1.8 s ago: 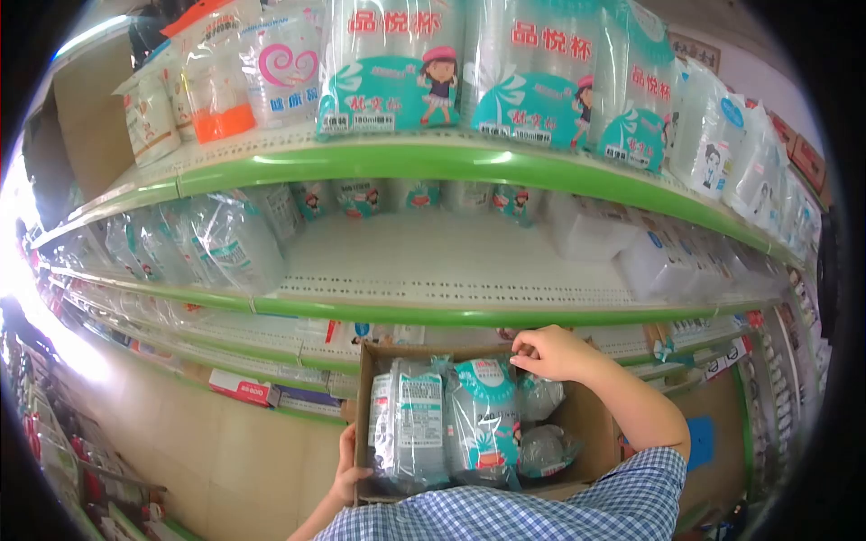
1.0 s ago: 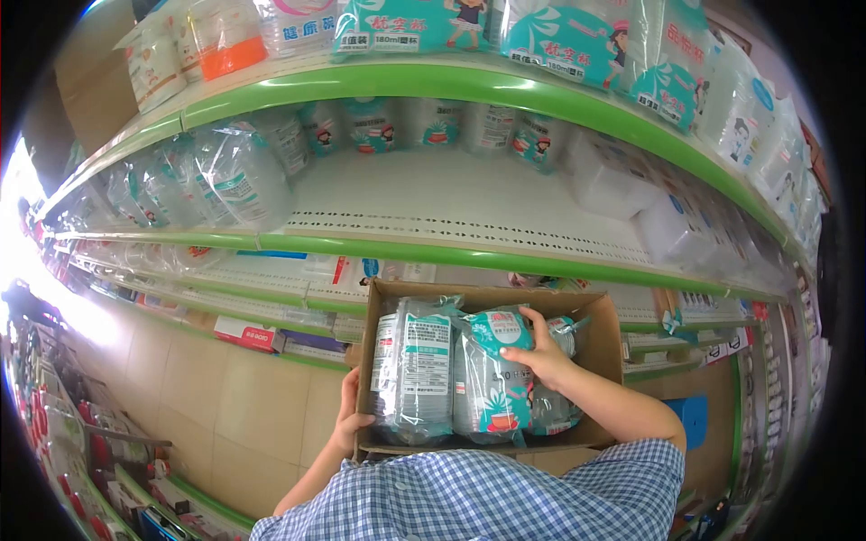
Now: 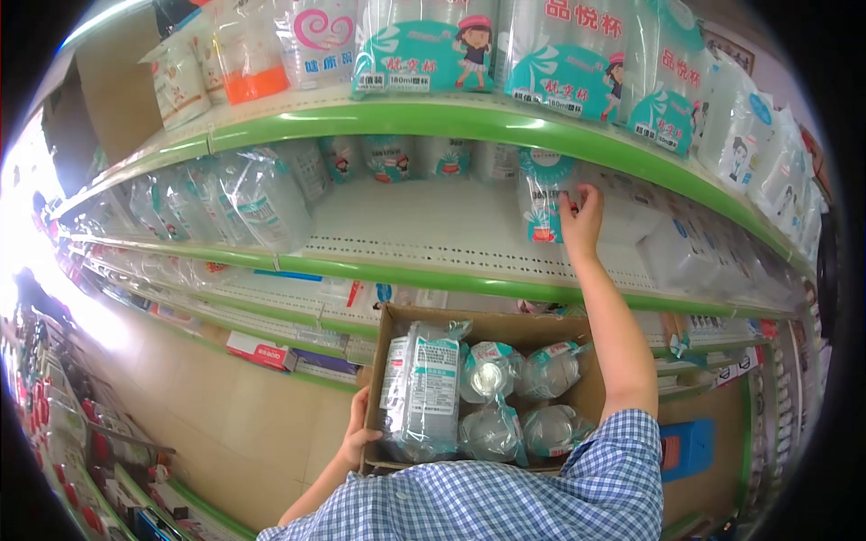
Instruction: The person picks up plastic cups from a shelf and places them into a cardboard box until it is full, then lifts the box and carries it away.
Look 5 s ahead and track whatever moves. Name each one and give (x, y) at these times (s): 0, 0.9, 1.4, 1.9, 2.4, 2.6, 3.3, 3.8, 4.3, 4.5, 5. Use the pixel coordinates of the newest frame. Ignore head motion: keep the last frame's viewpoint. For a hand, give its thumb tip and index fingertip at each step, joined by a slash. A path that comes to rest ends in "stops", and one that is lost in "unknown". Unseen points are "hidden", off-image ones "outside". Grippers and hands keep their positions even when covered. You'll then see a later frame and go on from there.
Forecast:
clear and teal pack of plastic cups: (545, 196) (471, 184) (383, 172) (371, 172) stops
clear and teal pack of plastic cups: (422, 391) (422, 391) (422, 391) (422, 391) (422, 390) (420, 391) (439, 360) (508, 211) (445, 178) stops
right hand: (561, 197)/(578, 188) (483, 226)/(497, 200) (394, 210)/(412, 176) (420, 283)/(432, 283) (440, 368)/(445, 366) (432, 392)/(443, 365) (459, 388)/(461, 321) (512, 211)/(537, 182) (442, 190)/(482, 156) (458, 214)/(468, 181) (455, 384)/(453, 356)

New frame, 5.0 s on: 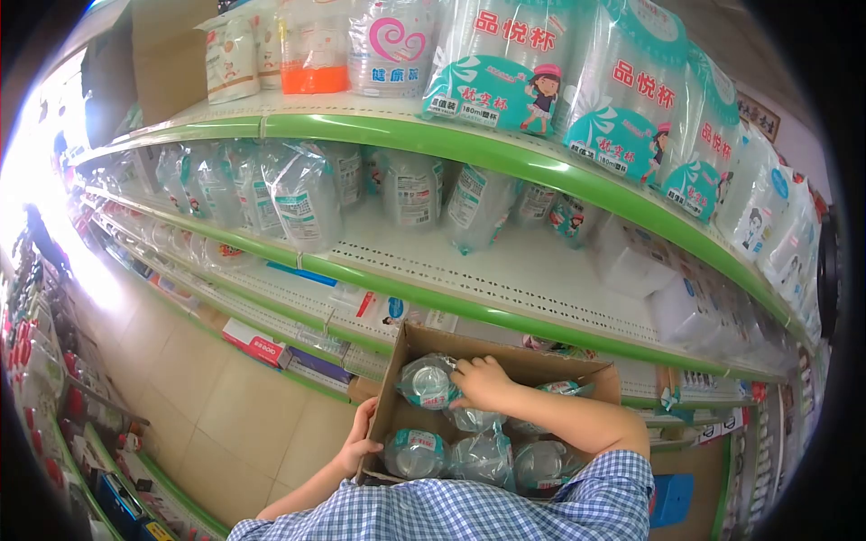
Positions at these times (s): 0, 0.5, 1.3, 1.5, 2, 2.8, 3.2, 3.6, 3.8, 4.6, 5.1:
clear and teal pack of plastic cups: (429, 381) (430, 388) (569, 269) (561, 240) (548, 229) (537, 222) stops
clear and teal pack of plastic cups: (476, 415) (476, 415) (476, 415) (476, 415) (476, 415) (476, 415) (491, 391) (491, 389) (526, 372) (598, 270) (580, 253)
right hand: (459, 408)/(461, 381) (472, 404)/(463, 394) (617, 222)/(624, 211) (620, 212)/(631, 204) (556, 245)/(580, 229) (499, 381)/(492, 368) (522, 391)/(520, 385) (528, 388)/(525, 384) (581, 341)/(583, 337) (616, 244)/(648, 225) (571, 310)/(577, 297)

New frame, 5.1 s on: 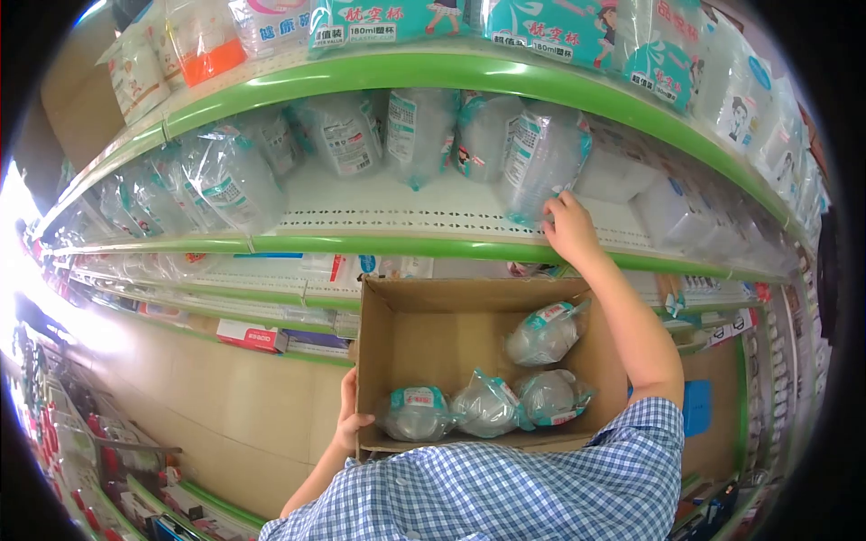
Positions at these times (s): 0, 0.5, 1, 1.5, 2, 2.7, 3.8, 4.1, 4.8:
open cardboard box: (487, 365) (489, 364) (484, 362) (446, 361) (429, 373) (431, 372) (458, 365) stops
right hand: (547, 227)/(551, 211) (530, 211)/(536, 193) (535, 201)/(538, 199) (535, 221)/(534, 208) (535, 216)/(534, 212) stops

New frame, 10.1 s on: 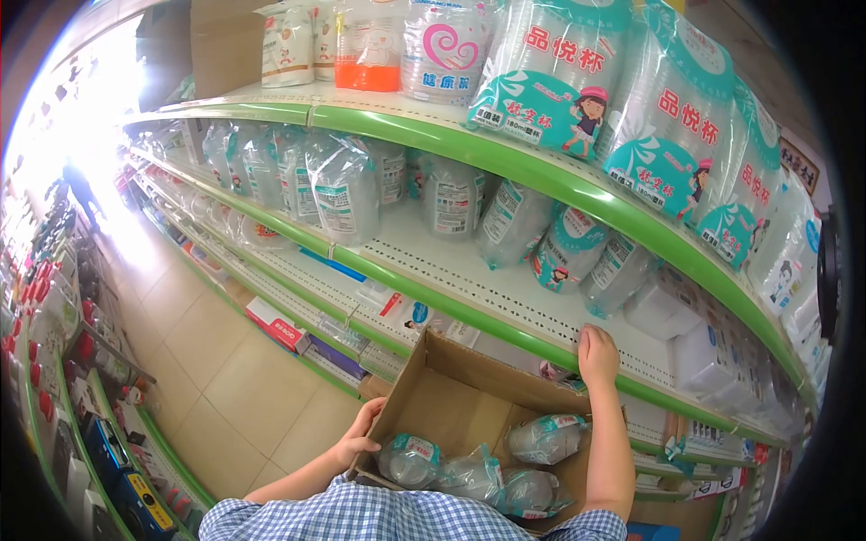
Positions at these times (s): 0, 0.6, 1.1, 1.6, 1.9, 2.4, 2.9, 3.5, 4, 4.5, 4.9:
open cardboard box: (479, 430) (479, 429) (479, 429) (497, 445) (496, 449) (496, 442) (488, 436) (475, 426) (475, 426) (481, 428) (483, 429)
clear and teal pack of plastic cups: (547, 440) (547, 440) (547, 440) (547, 440) (549, 434) (548, 439) (554, 295) (471, 238) (424, 219) stops
clear and teal pack of plastic cups: (410, 461) (410, 461) (410, 461) (410, 461) (410, 461) (410, 461) (410, 461) (410, 461) (410, 461) (405, 461) (412, 441)

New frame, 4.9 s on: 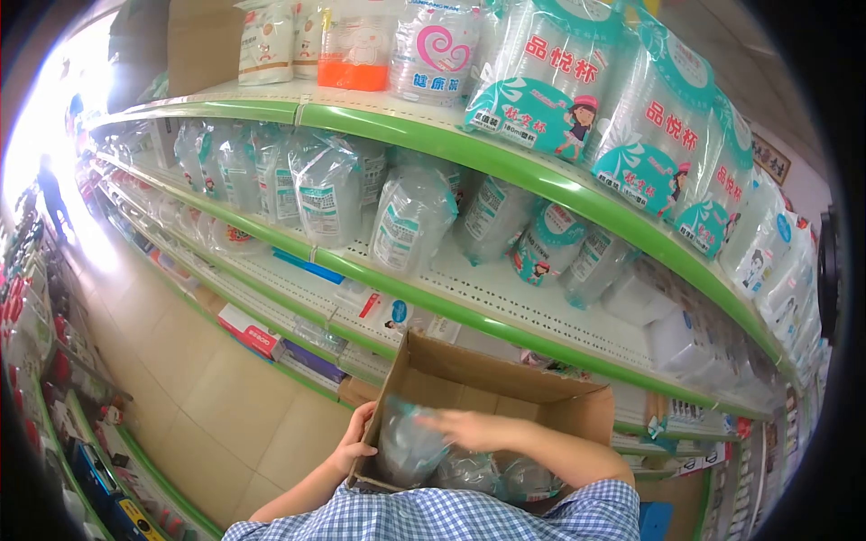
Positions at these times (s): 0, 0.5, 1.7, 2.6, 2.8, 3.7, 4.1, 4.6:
open cardboard box: (482, 422) (484, 425) (492, 430) (491, 431) (492, 429) (488, 428) (477, 424) (452, 422)
clear and teal pack of plastic cups: (410, 441) (530, 276) (477, 244) stops
clear and teal pack of plastic cups: (468, 472) (468, 472) (470, 471) (601, 294) (598, 296) (543, 268) stops
clear and teal pack of plastic cups: (530, 479) (530, 479) (530, 479) (530, 479) (530, 479) (530, 479) (515, 484) (489, 462)
right hand: (452, 436)/(421, 418) (572, 300)/(604, 257) (491, 455)/(481, 451) (640, 296)/(649, 292) (602, 309)/(635, 295) (543, 386)/(545, 370) (538, 498)/(535, 468) (512, 476)/(498, 452)

